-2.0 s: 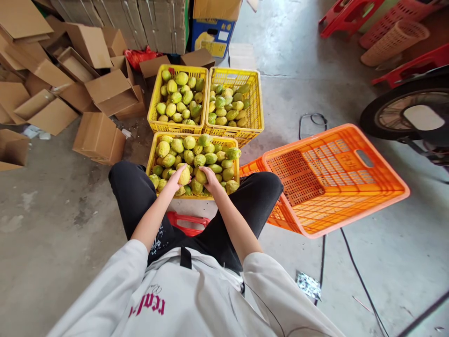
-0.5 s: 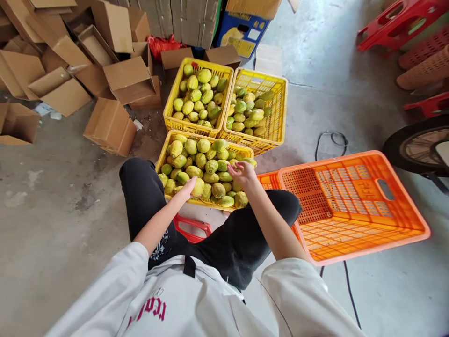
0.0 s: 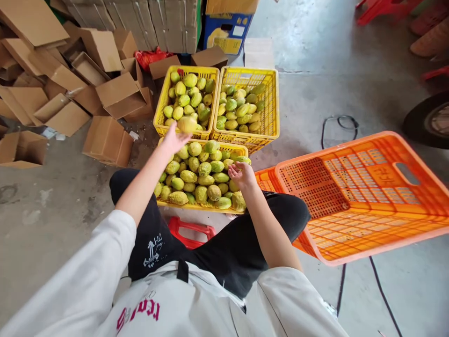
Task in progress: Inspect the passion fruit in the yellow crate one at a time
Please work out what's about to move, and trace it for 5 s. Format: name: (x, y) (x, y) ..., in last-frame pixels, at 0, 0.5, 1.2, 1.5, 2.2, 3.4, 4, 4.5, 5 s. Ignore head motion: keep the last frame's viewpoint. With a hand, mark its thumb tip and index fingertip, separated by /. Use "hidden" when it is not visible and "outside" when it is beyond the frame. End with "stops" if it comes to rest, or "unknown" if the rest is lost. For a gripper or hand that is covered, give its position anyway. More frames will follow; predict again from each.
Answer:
yellow oval fruit: (187, 124) (197, 99) stops
round green-yellow fruit: hidden hidden hidden hidden hidden (193, 170) (190, 163) (183, 160) (187, 162)
bumpy green-yellow fruit: hidden hidden hidden hidden (214, 184) (219, 172) (217, 167) (216, 161) (221, 161)
left hand: (176, 124)/(180, 123) (181, 165)/(180, 164) (183, 160)/(178, 150) (177, 160)/(176, 153) (190, 164)/(190, 145) (194, 151)/(202, 156) (188, 150)/(201, 152) (185, 139)/(199, 147) (184, 140)/(199, 149)
right hand: (233, 158)/(239, 162) (229, 159)/(234, 161) (201, 149)/(206, 140) (199, 152)/(207, 150) (202, 190)/(210, 179) (222, 152)/(213, 159) (217, 156)/(210, 155) (222, 142)/(212, 148) (226, 139)/(212, 148)

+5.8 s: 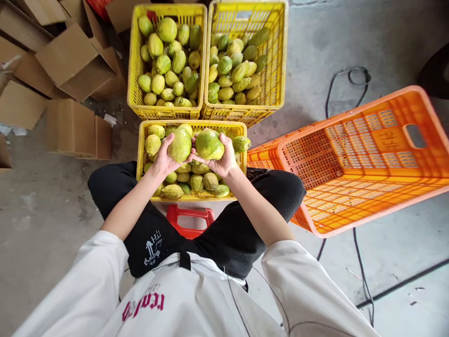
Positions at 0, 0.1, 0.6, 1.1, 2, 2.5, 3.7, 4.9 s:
round green-yellow fruit: (180, 145) (180, 145) (183, 137) (184, 152) (180, 143) (180, 147) hidden (184, 154)
left hand: (173, 127)/(189, 129) (173, 127)/(189, 128) (170, 125)/(185, 121) (188, 139)/(191, 138) (176, 129)/(182, 130) (186, 132)/(189, 133) unknown
right hand: (215, 118)/(203, 133) (217, 119)/(205, 131) (222, 120)/(205, 126) (202, 126)/(199, 134) (207, 121)/(201, 128) (199, 127)/(200, 134) (192, 137)/(203, 137) (191, 143)/(200, 140)

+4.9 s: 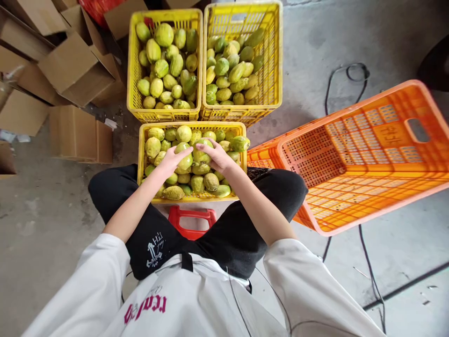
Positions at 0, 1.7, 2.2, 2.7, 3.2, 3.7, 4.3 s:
round green-yellow fruit: (184, 155) (182, 147) (181, 152) (184, 150) (178, 145) (182, 153) (181, 137)
bumpy green-yellow fruit: (203, 151) (206, 142) (206, 148) (205, 146) (212, 140) (203, 148) (212, 132)
left hand: (197, 142)/(190, 145) (186, 131)/(184, 129) (187, 141)/(185, 141) (185, 133)/(185, 138) (178, 132)/(180, 128) (187, 139)/(189, 136) (168, 123)/(176, 123)
right hand: (190, 144)/(199, 141) (204, 121)/(210, 130) (203, 122)/(202, 136) (207, 119)/(205, 133) (209, 121)/(213, 128) (194, 132)/(203, 137) (216, 115)/(210, 123)

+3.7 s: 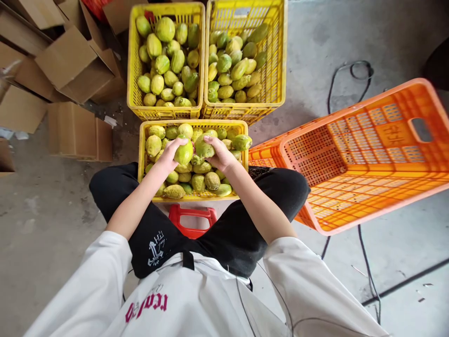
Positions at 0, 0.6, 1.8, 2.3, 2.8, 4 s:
round green-yellow fruit: (183, 152) (182, 135) (184, 142) (179, 145) (185, 153) (182, 150)
bumpy green-yellow fruit: (204, 147) (213, 130) (208, 140) (213, 141) (207, 151) (207, 149)
left hand: (189, 137)/(190, 134) (169, 121)/(177, 121) (174, 129)/(180, 128) (178, 128)/(181, 128) (191, 141)/(190, 139) (186, 132)/(185, 135)
right hand: (196, 131)/(205, 135) (218, 113)/(212, 121) (211, 118)/(207, 126) (213, 114)/(214, 127) (203, 121)/(206, 134) (204, 126)/(207, 135)

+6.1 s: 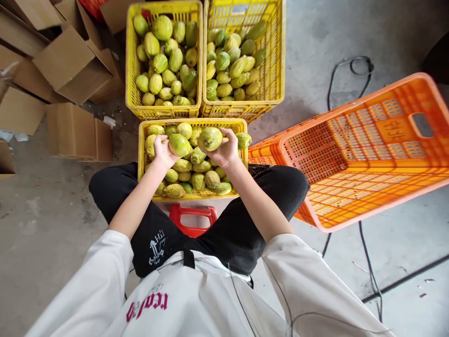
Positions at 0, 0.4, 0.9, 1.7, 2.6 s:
round green-yellow fruit: (179, 145) (168, 137) (172, 143) (183, 141) (179, 144)
bumpy green-yellow fruit: (210, 139) (214, 135) (208, 142) (207, 135) (215, 146)
left hand: (167, 131)/(172, 130) (160, 118)/(162, 123) (167, 123)/(171, 127) (169, 126)/(180, 121) (174, 125)/(186, 123)
right hand: (215, 115)/(210, 124) (215, 115)/(217, 122) (197, 131)/(212, 129) (208, 121)/(211, 123) (218, 115)/(214, 131)

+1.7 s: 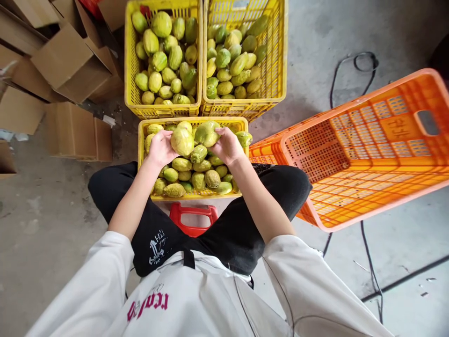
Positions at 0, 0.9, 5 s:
round green-yellow fruit: (182, 140) (178, 143) (165, 139)
bumpy green-yellow fruit: (207, 134) (215, 145) (219, 135)
left hand: (168, 126)/(179, 120) (174, 124)/(186, 123) (154, 124)/(166, 121)
right hand: (208, 120)/(211, 122) (218, 114)/(214, 130) (224, 106)/(220, 121)

